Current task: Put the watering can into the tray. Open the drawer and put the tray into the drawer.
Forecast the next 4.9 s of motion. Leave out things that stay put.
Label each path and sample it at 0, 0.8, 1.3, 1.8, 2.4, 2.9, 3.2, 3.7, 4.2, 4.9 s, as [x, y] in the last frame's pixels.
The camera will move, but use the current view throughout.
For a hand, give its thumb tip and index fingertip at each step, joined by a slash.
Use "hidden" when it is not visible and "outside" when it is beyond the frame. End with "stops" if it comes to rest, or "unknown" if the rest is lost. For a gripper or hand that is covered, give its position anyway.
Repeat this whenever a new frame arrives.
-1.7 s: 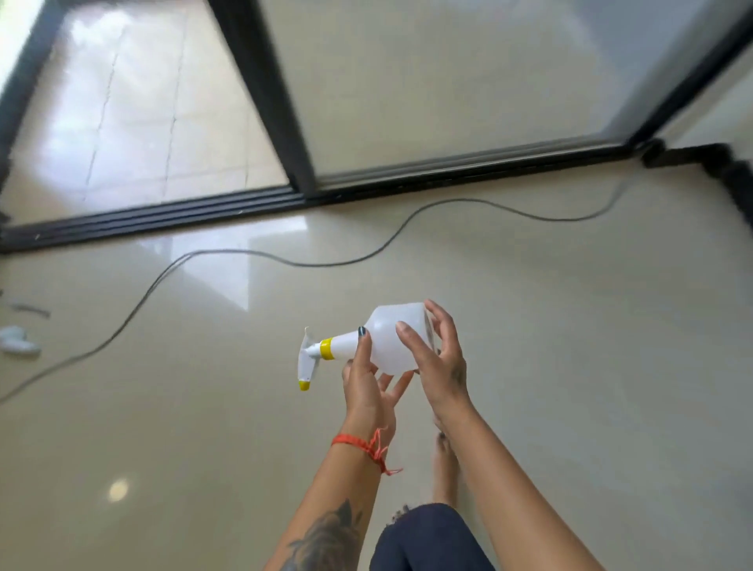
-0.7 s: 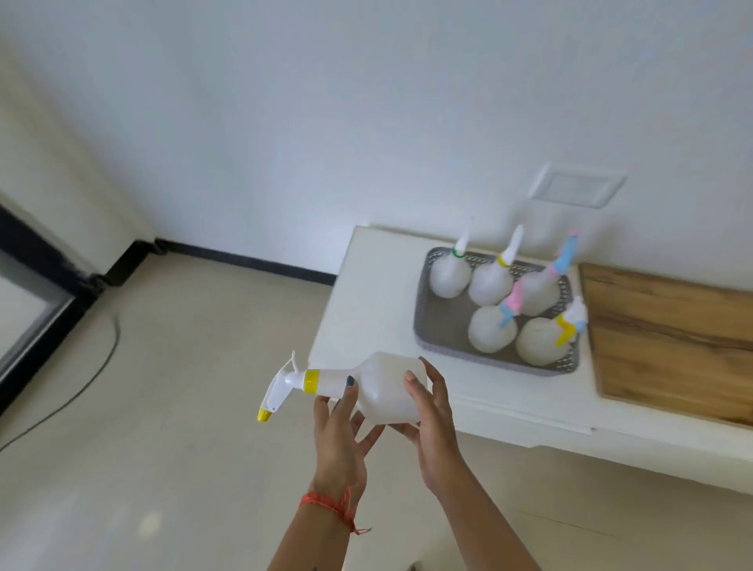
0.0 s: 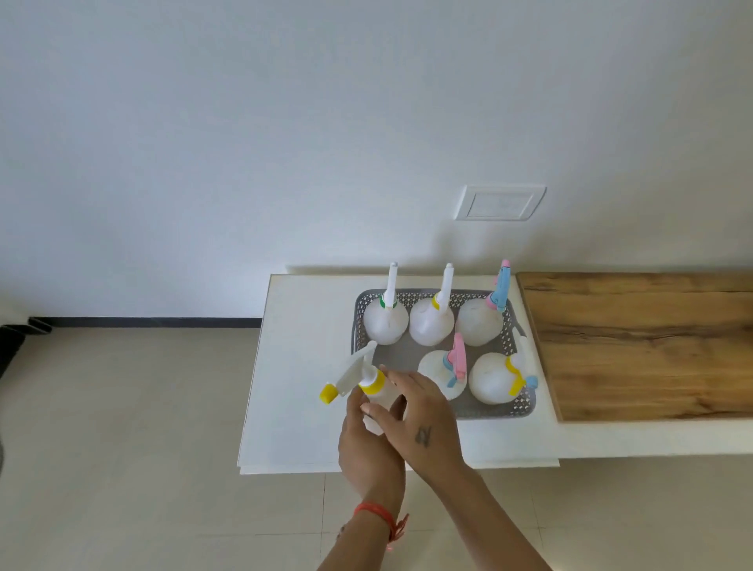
white spray bottle with yellow collar and yellow nozzle: [376, 394] [386, 369] stops
white drawer: [398, 469] [398, 469] [398, 469] [398, 469] [398, 469] [398, 469] [400, 475] [395, 474] [396, 485] [402, 526]
left hand: [390, 399]/[361, 376] [393, 397]/[380, 355] [384, 408]/[374, 368] [340, 499]/[295, 472] [298, 468]/[239, 472] [298, 459]/[240, 465] [294, 468]/[238, 476] [397, 496]/[378, 464] [401, 540]/[380, 501] outside
right hand: [368, 399]/[377, 367] [390, 369]/[389, 354] [413, 382]/[411, 353] [507, 480]/[535, 472] [518, 457]/[557, 457] [521, 460]/[563, 461] [520, 471]/[562, 471] [409, 499]/[419, 466] [410, 542]/[423, 509] outside

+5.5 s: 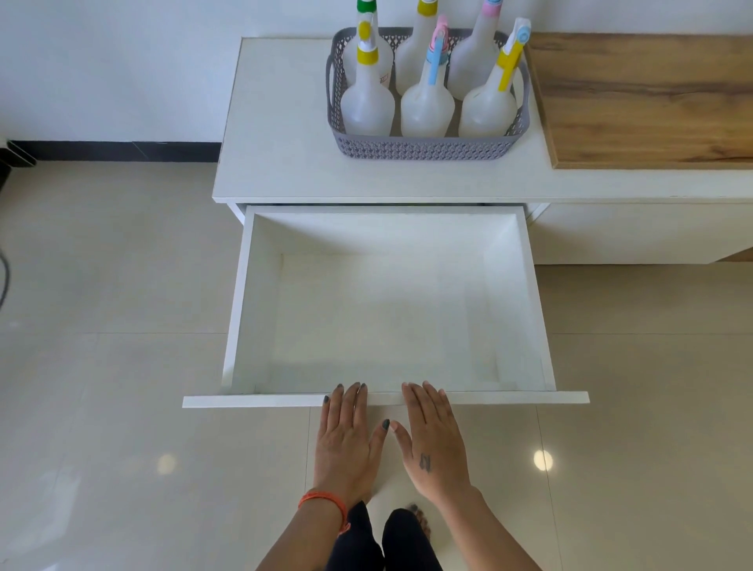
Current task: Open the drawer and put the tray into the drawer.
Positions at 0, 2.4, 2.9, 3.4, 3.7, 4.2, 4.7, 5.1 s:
white spray bottle with yellow collar and yellow nozzle: [367, 94] [364, 112] [333, 158] [315, 310] [323, 334] [335, 333] [335, 332] [337, 322]
gray perforated plastic tray: [428, 97] [427, 97] [411, 142] [390, 282] [386, 306] [385, 307] [385, 308] [383, 302]
left hand: [379, 416]/[358, 378] [327, 80]/[333, 85] [291, 133]/[294, 120] [274, 262]/[287, 263] [285, 302]/[296, 295] [302, 307]/[311, 302] [306, 306]/[311, 302] [306, 311]/[302, 304]
right hand: [394, 419]/[408, 387] [523, 106]/[519, 100] [527, 176]/[519, 157] [501, 275]/[497, 278] [475, 299]/[476, 312] [459, 311]/[461, 319] [456, 310]/[455, 310] [474, 311]/[481, 301]

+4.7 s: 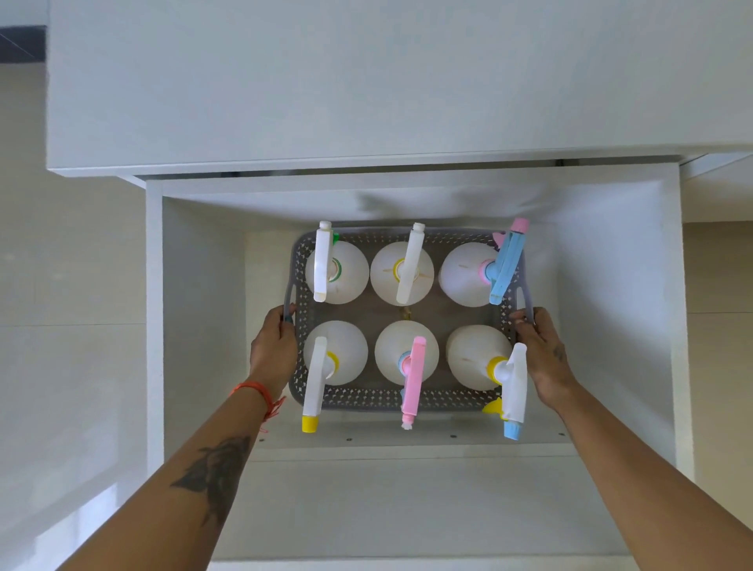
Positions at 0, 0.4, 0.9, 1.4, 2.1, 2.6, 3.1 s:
white drawer: [416, 367] [416, 367] [416, 367] [410, 341] [410, 254] [408, 217] [403, 201]
left hand: [286, 319]/[295, 305] [281, 350]/[276, 328] outside/[299, 544] outside/[314, 538] [364, 388]/[311, 324] [364, 260]/[310, 196] [378, 236]/[319, 175]
right hand: [518, 321]/[516, 320] [559, 345]/[568, 322] outside/[562, 546] outside/[505, 518] [454, 376]/[494, 319] [458, 247]/[498, 182] [457, 223]/[502, 155]

